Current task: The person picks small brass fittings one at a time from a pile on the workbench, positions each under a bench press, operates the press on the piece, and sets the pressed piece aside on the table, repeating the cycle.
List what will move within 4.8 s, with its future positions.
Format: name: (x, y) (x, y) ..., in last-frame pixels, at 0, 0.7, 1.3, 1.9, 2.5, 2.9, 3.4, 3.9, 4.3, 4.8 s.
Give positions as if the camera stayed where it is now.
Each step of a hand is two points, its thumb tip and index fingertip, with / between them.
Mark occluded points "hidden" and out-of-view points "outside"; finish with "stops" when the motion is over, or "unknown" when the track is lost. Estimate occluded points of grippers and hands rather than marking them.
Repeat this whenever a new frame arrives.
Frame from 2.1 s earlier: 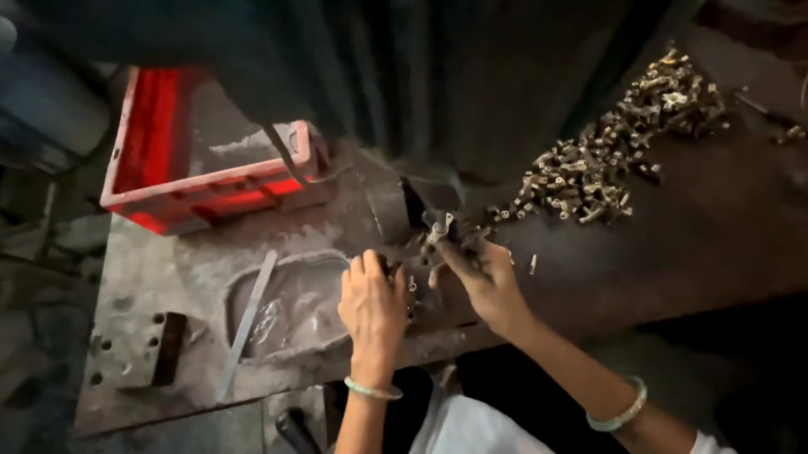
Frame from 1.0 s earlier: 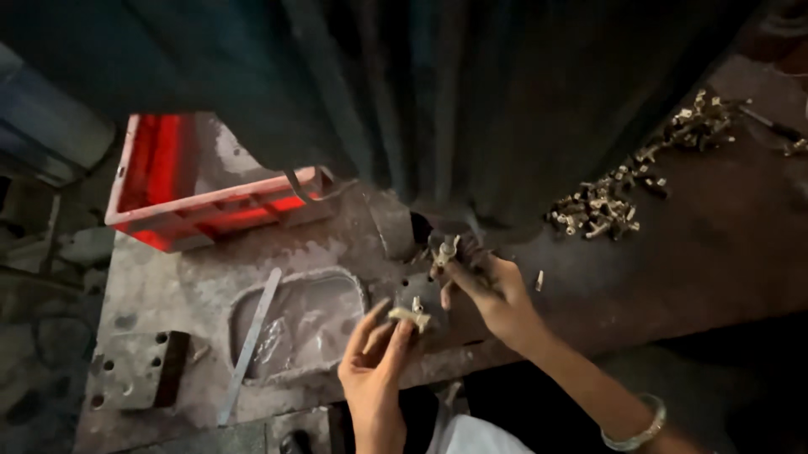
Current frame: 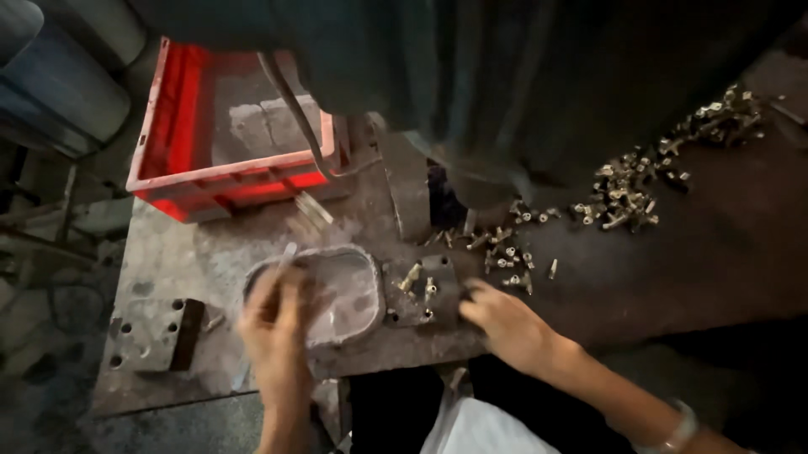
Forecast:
brass T-shaped fitting: (429, 295) (467, 253) (464, 236) (475, 254) (481, 246) (474, 238) (482, 237) (470, 239) (464, 238) (457, 240)
brass T-shaped fitting: hidden hidden hidden hidden (504, 354) (466, 304) (443, 309) (418, 314) stops
dark rag: hidden (444, 245) (441, 226) (436, 238) (430, 249) (432, 240) (434, 236) (435, 219) (441, 217) (441, 217)
left hand: (304, 283)/(307, 262) (452, 289)/(412, 243) (471, 359)/(462, 335) (573, 240)/(586, 221) (485, 350)/(490, 343) (432, 333)/(441, 295) (456, 295)/(457, 276) (390, 330)/(389, 307) (365, 320)/(363, 307) (389, 345)/(384, 330)
right hand: (484, 331)/(466, 310) (432, 247)/(430, 240) (429, 229)/(441, 257) (436, 243)/(442, 258) (429, 271)/(465, 282) (430, 259)/(446, 265) (429, 257)/(451, 272) (427, 228)/(442, 252) (433, 221)/(457, 252) (433, 220)/(441, 238)

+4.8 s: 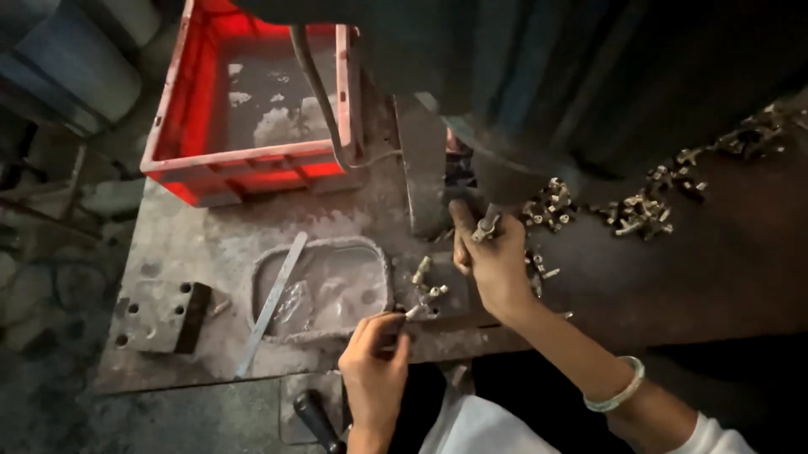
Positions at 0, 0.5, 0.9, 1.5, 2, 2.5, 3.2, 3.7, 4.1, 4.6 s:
brass T-shaped fitting: (486, 226) (489, 225) (489, 230) (486, 230) (487, 254) (312, 161) hidden hidden hidden hidden
brass T-shaped fitting: (433, 295) (433, 295) (433, 295) (433, 295) (433, 295) (433, 295) (506, 225) (526, 219) (533, 220) (538, 223)
brass T-shaped fitting: (567, 315) (567, 315) (567, 315) (567, 315) (567, 315) (567, 315) (567, 315) (576, 321) (508, 331) (485, 293)
dark rag: (465, 204) (469, 203) (465, 212) (464, 212) hidden hidden (472, 220) (464, 222) stops
left hand: (401, 329)/(397, 314) (419, 312)/(413, 305) (428, 272)/(423, 263) (424, 285)/(403, 252) (419, 281)/(428, 253) (337, 250)/(338, 236) (465, 272)/(434, 233) (590, 334)/(562, 316) (479, 324)/(491, 324) (458, 322)/(471, 292)
right hand: (456, 207)/(463, 226) (460, 208)/(465, 229) (452, 216)/(459, 234) (453, 213)/(459, 233) (465, 258)/(469, 267) (457, 311)/(434, 295) (456, 223)/(457, 226) (459, 207)/(467, 233) (451, 241)/(486, 259) (453, 241)/(477, 253)

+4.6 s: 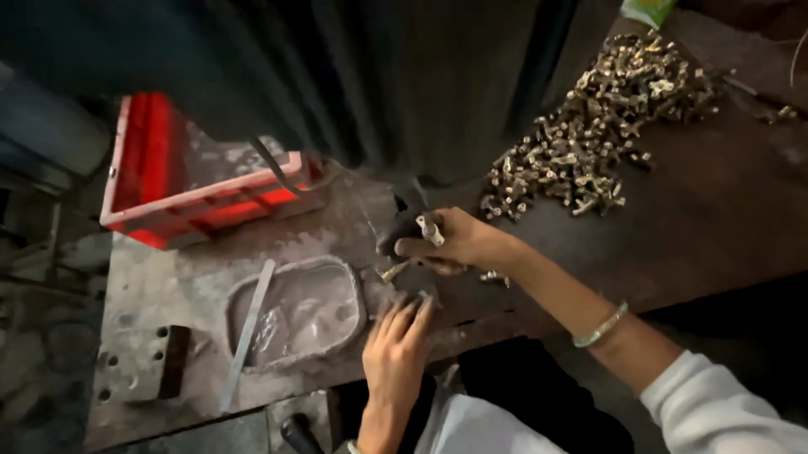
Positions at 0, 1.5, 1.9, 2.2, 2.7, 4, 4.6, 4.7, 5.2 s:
brass T-shaped fitting: (431, 230) (365, 248) (353, 240) (339, 251) (350, 256) (408, 253) (430, 366) (395, 382) hidden
dark rag: (400, 232) (406, 224) (409, 218) (409, 221) (410, 224) (421, 247) hidden hidden hidden
left hand: (421, 329)/(426, 298) (341, 320)/(341, 310) (388, 342)/(381, 330) (401, 326)/(392, 315) (387, 295)/(381, 268) (381, 279)/(377, 254) (435, 372)/(434, 356) (388, 392)/(395, 376) (368, 369)/(355, 343)
right hand: (397, 252)/(424, 259) (391, 232)/(410, 259) (396, 224)/(410, 245) (401, 228)/(427, 245) (395, 232)/(399, 245) (418, 260)/(417, 260) (466, 387)/(456, 354) (495, 412)/(486, 396) (612, 212)/(638, 208)

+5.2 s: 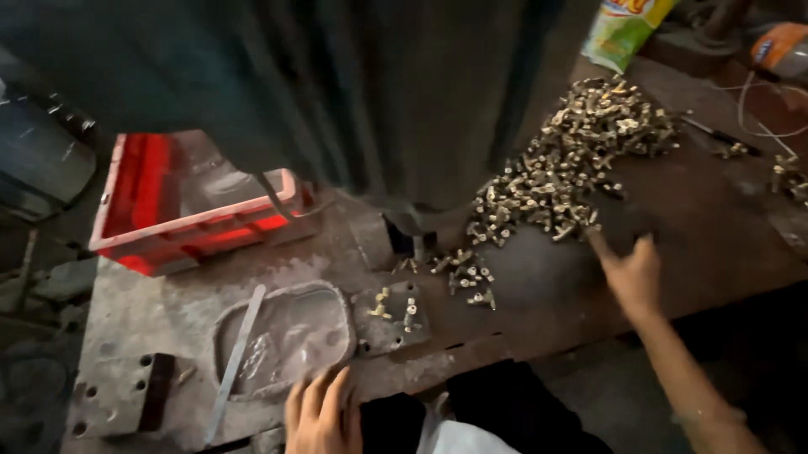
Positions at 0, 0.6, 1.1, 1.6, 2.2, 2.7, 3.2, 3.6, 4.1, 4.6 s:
dark rag: hidden (590, 206) (553, 250) (574, 179) (588, 207) (576, 213) (565, 217) stops
bunch of brass fittings: (564, 218) (552, 223) (525, 258) (521, 277) stops
left hand: (359, 395)/(346, 368) (358, 415)/(318, 404) (360, 416)/(328, 410) (359, 417)/(329, 413) (357, 420)/(331, 414) (354, 421)/(332, 414) (347, 420)/(331, 413) stops
right hand: (592, 235)/(615, 231) (565, 203)/(585, 204) (524, 244)/(541, 241) (546, 185)/(566, 175) (592, 202)/(587, 199) (587, 207)/(583, 204) (572, 207)/(564, 209) stops

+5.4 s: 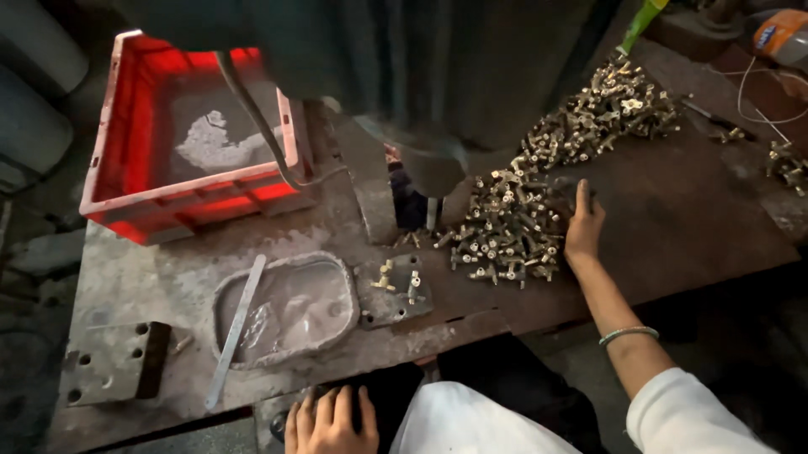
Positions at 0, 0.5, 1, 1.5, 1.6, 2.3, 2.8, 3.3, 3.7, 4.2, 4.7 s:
brass T-shaped fitting: (413, 286) (413, 286) (413, 286) (413, 286) (413, 286) (431, 244) (431, 223) (425, 226) (426, 219) (422, 222) (409, 239)
brass T-shaped fitting: hidden hidden hidden hidden hidden hidden hidden hidden (409, 277) (401, 295) (401, 295)
dark rag: (574, 194) (573, 189) (575, 189) (571, 191) (562, 205) (458, 249) (457, 241) (455, 228) (457, 219) (454, 222) (440, 236)
left hand: (358, 386)/(345, 382) (356, 389)/(340, 376) (358, 385)/(343, 376) (357, 386)/(343, 378) (356, 386)/(341, 378) (445, 266)/(420, 240) (469, 310)/(466, 293) (508, 238)/(503, 215) (410, 310)/(410, 275) (558, 241)/(562, 236) (549, 243)/(551, 235)
right hand: (588, 182)/(571, 189) (587, 179)/(571, 189) (592, 178)/(577, 185) (575, 183)/(568, 183) (540, 204)/(550, 193) (447, 267)/(435, 246) (438, 241)/(428, 243) (434, 237)/(452, 224) (438, 234)/(433, 238) (434, 236)/(426, 230) (428, 252)/(421, 244)

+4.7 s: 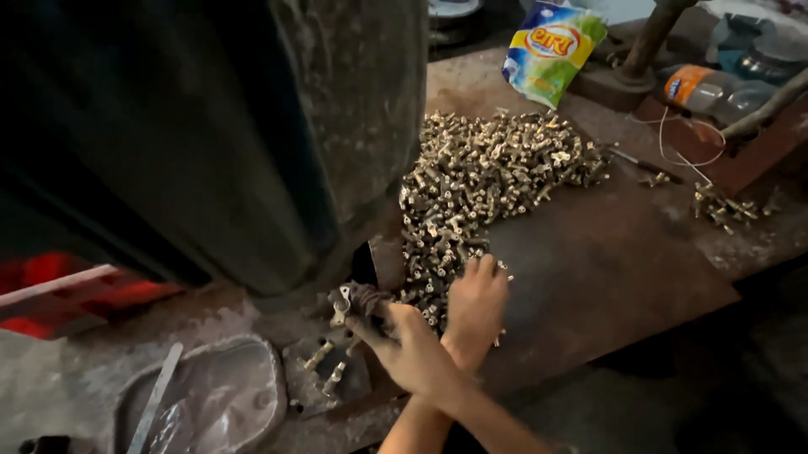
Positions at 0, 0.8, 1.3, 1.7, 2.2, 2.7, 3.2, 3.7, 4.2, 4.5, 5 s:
yellowish brass fitting: (318, 354) (318, 354) (318, 354) (318, 354) (322, 358) (325, 362) (319, 346) (314, 330) stops
brass T-shaped fitting: (342, 304) (358, 282) (357, 282) (357, 287) (348, 288) (356, 288) (371, 313) hidden hidden hidden hidden
brass T-shaped fitting: (333, 378) (333, 378) (333, 378) (333, 378) (333, 378) (333, 378) (333, 378) (333, 378) (349, 310) (363, 292) (354, 288)
dark rag: (369, 303) (386, 296) (385, 294) (385, 299) (375, 296) (384, 295) (395, 310) (394, 395) (383, 313) (394, 304) (380, 296)
thin metal applicator rod: hidden hidden (274, 393) (312, 410) hidden hidden hidden hidden hidden hidden hidden
left hand: (496, 293)/(497, 284) (250, 397)/(255, 385) (274, 408)/(272, 392) (321, 407)/(310, 395) (307, 371)/(308, 338) (319, 375)/(309, 352) (322, 365)/(327, 330) (296, 440)/(305, 418) (353, 336)/(334, 307) (335, 318)/(324, 296) (425, 344)/(415, 326)
right hand: (354, 322)/(350, 312) (363, 303)/(356, 296) (360, 304)/(350, 289) (359, 300)/(348, 289) (354, 304)/(346, 295) (364, 305)/(350, 291) (380, 329)/(371, 318) (405, 432)/(417, 414) (365, 334)/(350, 311) (376, 302)/(366, 292) (354, 305)/(354, 291)

